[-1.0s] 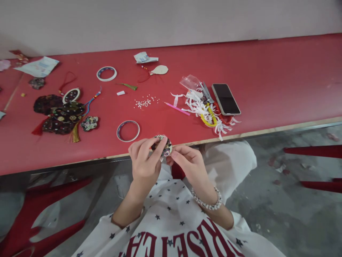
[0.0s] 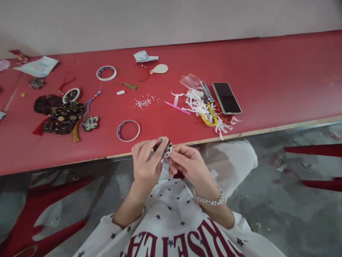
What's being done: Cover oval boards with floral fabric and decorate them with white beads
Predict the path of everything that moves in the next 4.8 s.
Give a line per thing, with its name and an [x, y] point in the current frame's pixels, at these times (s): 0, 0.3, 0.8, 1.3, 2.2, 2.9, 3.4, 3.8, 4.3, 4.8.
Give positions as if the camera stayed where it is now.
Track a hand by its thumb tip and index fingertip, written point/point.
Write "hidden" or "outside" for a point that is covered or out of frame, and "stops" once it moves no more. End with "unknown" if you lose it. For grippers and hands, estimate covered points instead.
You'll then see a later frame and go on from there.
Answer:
floral fabric-covered board with cream back: [164, 148] [164, 149] [163, 148] [162, 147] [162, 148] [162, 149] [163, 149] [163, 149] [165, 151] [167, 158]
left hand: [160, 151]/[169, 140] [161, 152]/[170, 141] [160, 151]/[167, 140] [159, 151]/[166, 140] [160, 151]/[167, 141] [159, 152]/[167, 141] [159, 152]/[167, 142] [160, 152]/[167, 143] [162, 155]/[170, 145] [166, 158]/[173, 147]
right hand: [171, 152]/[172, 159] [171, 153]/[172, 159] [172, 153]/[174, 158] [168, 155]/[169, 158] [169, 155]/[169, 161] [170, 155]/[170, 161] [169, 156]/[174, 162] [170, 156]/[172, 161] [171, 159]/[176, 164] [177, 161]/[179, 166]

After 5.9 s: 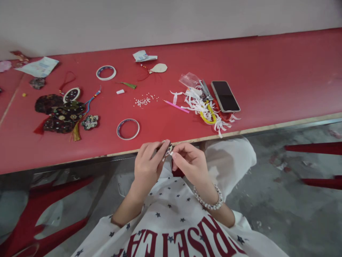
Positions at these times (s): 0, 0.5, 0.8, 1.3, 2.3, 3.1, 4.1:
floral fabric-covered board with cream back: [165, 152] [164, 153] [164, 154] [163, 155] [160, 147] [157, 146] [166, 162]
left hand: [163, 153]/[171, 142] [166, 155]/[173, 145] [168, 155]/[172, 150] [166, 152]/[169, 146] [154, 144]/[153, 135] [150, 143]/[149, 133] [161, 154]/[160, 135]
right hand: [172, 154]/[174, 156] [172, 148]/[171, 152] [173, 147]/[172, 154] [172, 151]/[171, 156] [178, 163]/[178, 168] [192, 153]/[188, 150] [175, 151]/[171, 153]

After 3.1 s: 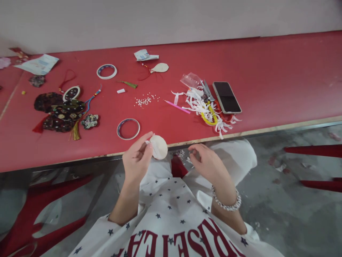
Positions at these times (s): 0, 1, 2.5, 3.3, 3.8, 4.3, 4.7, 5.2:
floral fabric-covered board with cream back: [158, 147] [167, 163] [167, 156] [168, 162] stops
left hand: [151, 144]/[150, 133] [162, 154]/[161, 135] [162, 154]/[157, 134] [171, 174]/[168, 149] [172, 175]/[164, 149] [171, 173]/[164, 151] [170, 172]/[165, 152] [170, 176]/[163, 153]
right hand: [193, 154]/[188, 151] [176, 152]/[172, 154] [172, 151]/[169, 151] [175, 159]/[169, 161] [170, 166]/[166, 170] [172, 165]/[168, 171] [172, 163]/[168, 171] [173, 167]/[169, 172]

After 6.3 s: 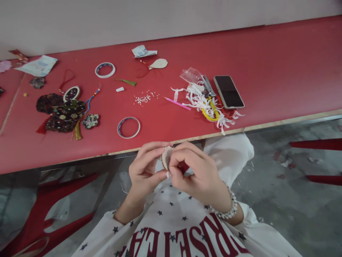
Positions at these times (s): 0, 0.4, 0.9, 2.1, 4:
floral fabric-covered board with cream back: [167, 158] [154, 157] [139, 149] [162, 145] [154, 166]
white tape backing strip: hidden [171, 158] [187, 150] hidden hidden
left hand: [172, 175]/[164, 151] [156, 177]/[145, 145] [130, 161]/[136, 137] [166, 149]/[162, 134] unknown
right hand: [173, 167]/[172, 172] [181, 156]/[181, 161] [197, 153]/[195, 155] [170, 146]/[168, 145] [172, 176]/[167, 185]

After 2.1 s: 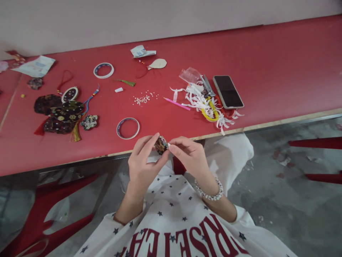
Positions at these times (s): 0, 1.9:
floral fabric-covered board with cream back: [161, 146] [154, 168]
right hand: [170, 147]/[168, 146] [172, 177]/[167, 187]

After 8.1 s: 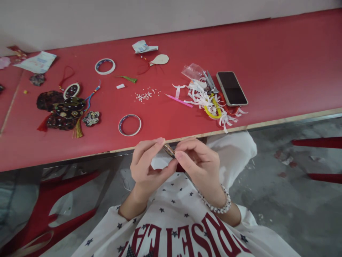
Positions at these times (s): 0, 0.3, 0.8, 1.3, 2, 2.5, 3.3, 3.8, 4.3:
left hand: [173, 155]/[164, 141] [173, 156]/[164, 141] [173, 157]/[163, 140] [172, 156]/[163, 141] [173, 156]/[165, 142] [171, 154]/[166, 148] [172, 154]/[169, 148] [173, 155]/[171, 146] [174, 156]/[168, 140]
right hand: [176, 153]/[176, 154] [175, 154]/[177, 157] [179, 153]/[176, 153] [181, 150]/[177, 153] [182, 156]/[175, 157] [179, 157]/[173, 158] [181, 160]/[172, 161] [181, 157]/[175, 163] [184, 154]/[179, 156]

